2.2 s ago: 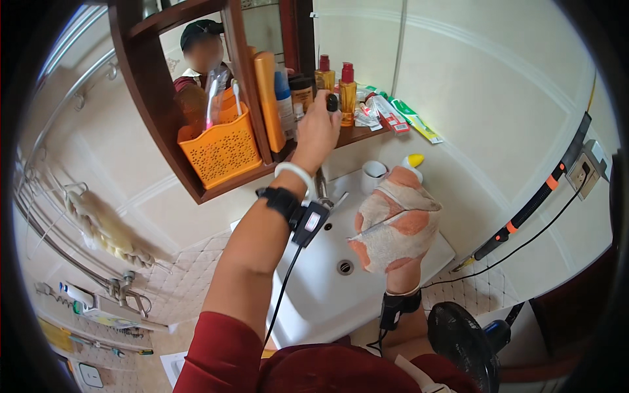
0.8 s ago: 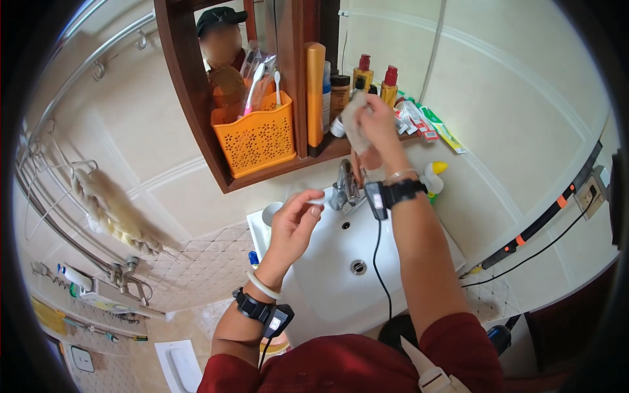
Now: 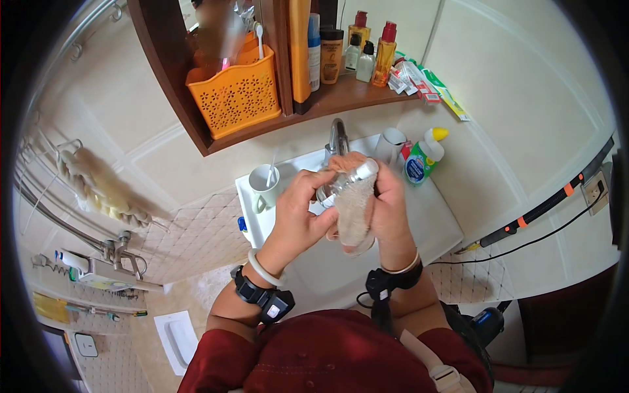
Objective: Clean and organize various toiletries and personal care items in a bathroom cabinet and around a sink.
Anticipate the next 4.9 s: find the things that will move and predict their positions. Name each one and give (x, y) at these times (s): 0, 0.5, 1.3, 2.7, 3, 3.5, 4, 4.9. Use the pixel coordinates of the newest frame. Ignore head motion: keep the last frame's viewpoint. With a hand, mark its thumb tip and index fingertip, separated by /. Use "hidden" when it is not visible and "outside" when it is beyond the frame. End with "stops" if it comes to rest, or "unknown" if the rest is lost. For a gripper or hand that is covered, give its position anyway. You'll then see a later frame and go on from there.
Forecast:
beige and orange cloth: (354, 208) (341, 211) (384, 234) (449, 179) (448, 185) (397, 100) (344, 80) (383, 173)
small clear bottle with white cap: (344, 183) (328, 194) (378, 200) (370, 71) stops
small orange bottle with brown cap: (331, 56) (331, 56) (331, 56) (331, 56) (331, 56) (331, 56) (331, 32) (352, 157)
left hand: (341, 207)/(332, 177) (314, 206)/(315, 178) (364, 222)/(363, 179) (372, 89)/(361, 67) (374, 85)/(363, 63) (353, 116)/(353, 97) (330, 97)/(337, 91) (357, 194)/(352, 134)
right hand: (346, 191)/(348, 164) (334, 188)/(332, 173) (388, 217)/(384, 203) (465, 164)/(463, 144) (465, 174)/(463, 161) (406, 58)/(395, 47) (335, 46)/(345, 31) (379, 147)/(381, 118)

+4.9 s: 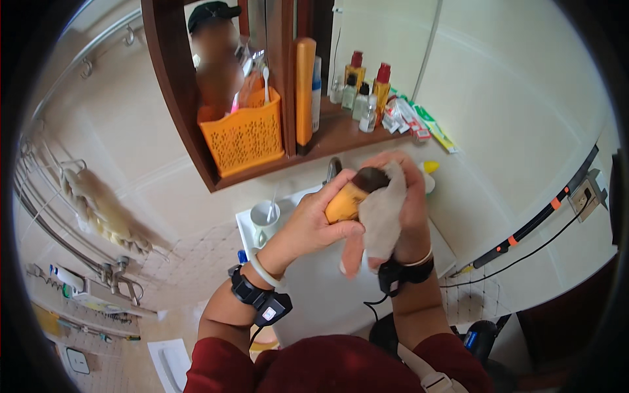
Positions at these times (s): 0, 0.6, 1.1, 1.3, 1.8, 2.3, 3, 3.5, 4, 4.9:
beige and orange cloth: (381, 211) (348, 251) (350, 248) (355, 267) (360, 252) (354, 240) (340, 127) (345, 166) (343, 169) (342, 164)
small orange bottle with brown cap: (352, 196) (317, 245) (329, 233) (337, 248) (338, 235) (331, 221) (333, 181) (315, 179) (312, 170) (310, 168)
left hand: (358, 230)/(352, 176) (325, 247)/(326, 224) (339, 251)/(323, 219) (336, 263)/(326, 222) (345, 267)/(333, 219) (333, 243)/(322, 209) (332, 171)/(346, 165) (313, 167)/(328, 168) (314, 163)/(324, 162) (314, 159)/(323, 160)
right hand: (378, 189)/(379, 162) (367, 221)/(349, 213) (351, 231)/(347, 210) (365, 226)/(350, 212) (371, 235)/(344, 209) (339, 243)/(357, 202) (342, 107)/(347, 94) (325, 139)/(335, 130) (332, 134)/(335, 131) (337, 135)/(339, 136)

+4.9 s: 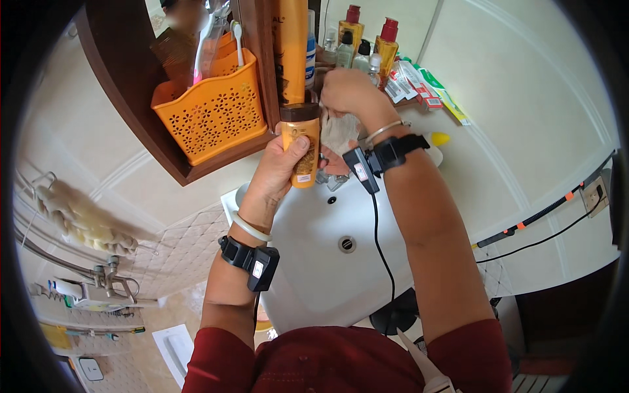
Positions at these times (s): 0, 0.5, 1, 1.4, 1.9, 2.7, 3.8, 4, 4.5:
beige and orange cloth: (339, 136) (333, 141) (340, 143) (336, 199) (308, 233) (315, 274) (249, 274) (244, 268) (283, 287)
small orange bottle with brown cap: (301, 144) (300, 150) (299, 142) (291, 150) (298, 184) (349, 61) (344, 62) stops
blue and white pump bottle: (311, 54) (311, 54) (311, 54) (311, 54) (311, 54) (311, 54) (339, 165) (308, 247) (315, 242)
left hand: (305, 135)/(316, 133) (300, 138)/(317, 136) (283, 123)/(313, 124) (275, 127)/(306, 132) (296, 168)/(321, 176) (300, 268)/(301, 255) (251, 249)/(268, 232) (274, 236)/(285, 221) (313, 244)/(320, 229)
right hand: (332, 103)/(334, 103) (340, 125)/(338, 122) (355, 131)/(346, 128) (329, 140)/(340, 107) (314, 158)/(311, 140) (349, 40)/(352, 36) (352, 151)/(355, 126) (291, 246)/(289, 212) (324, 261)/(343, 239)

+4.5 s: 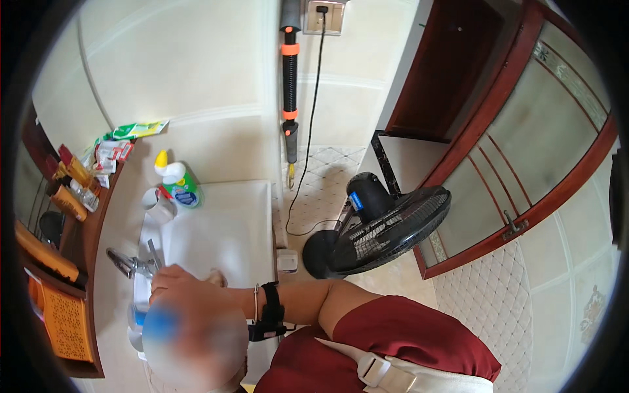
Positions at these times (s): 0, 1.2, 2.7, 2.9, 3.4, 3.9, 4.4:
beige and orange cloth: (211, 359) (178, 361) outside (156, 390) (177, 392) outside outside
blue and white pump bottle: (157, 324) (119, 338) (139, 356) (125, 367) (164, 388) (163, 370) (71, 207)
left hand: (182, 318)/(180, 301) (189, 329)/(155, 317) (142, 392)/(116, 378) (148, 363)/(115, 365) (184, 374)/(146, 350) (169, 375)/(145, 368) outside/(160, 365)
right hand: (173, 328)/(159, 306) (152, 318)/(132, 310) (175, 363)/(148, 334) (187, 367)/(149, 343) (206, 376)/(166, 362) (199, 350)/(173, 344) (78, 225)/(76, 197)

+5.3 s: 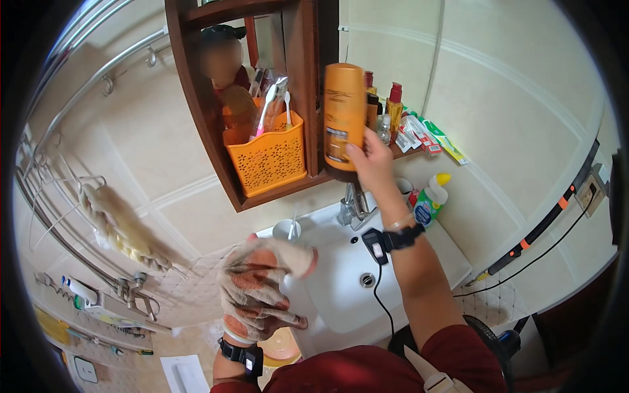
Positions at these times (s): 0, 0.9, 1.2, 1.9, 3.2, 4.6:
beige and orange cloth: (260, 285) (305, 295) (264, 276) (280, 275) (325, 307) (346, 200)
large orange L'Oreal bottle: (344, 120) (303, 234) (309, 265) (306, 248) (311, 250) (313, 229)
left hand: (296, 320)/(288, 278) (292, 245)/(293, 225) (296, 243)/(291, 193) (292, 260)/(302, 245) (311, 263)/(320, 247) (307, 240)/(323, 223)
right hand: (347, 145)/(351, 127) (325, 273)/(325, 236) (318, 298)/(321, 260) (329, 271)/(327, 244) (342, 255)/(344, 244) (338, 168)/(329, 158)

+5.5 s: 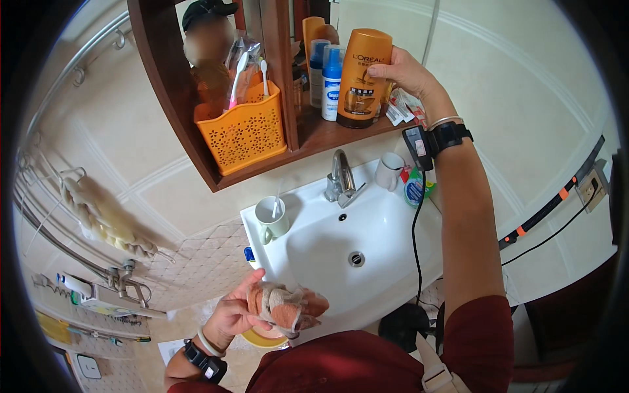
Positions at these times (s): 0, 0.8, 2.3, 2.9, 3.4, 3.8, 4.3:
beige and orange cloth: (285, 307) (299, 313) (293, 274) (308, 260) (275, 276) (272, 249) (275, 240)
small orange bottle with brown cap: (298, 95) hidden (283, 229) (291, 238) (272, 236) (298, 237) (299, 261)
left hand: (248, 315)/(262, 274) (270, 365)/(278, 360) (289, 255)/(299, 239) (302, 257)/(294, 234) (269, 248)/(274, 235) (288, 255)/(280, 230) (293, 277)/(288, 234)
right hand: (367, 71)/(364, 54) (302, 74)/(299, 64) (295, 267)/(302, 249) (292, 235)/(283, 216) (306, 254)/(306, 223) (287, 268)/(292, 234) (296, 296)/(284, 264)

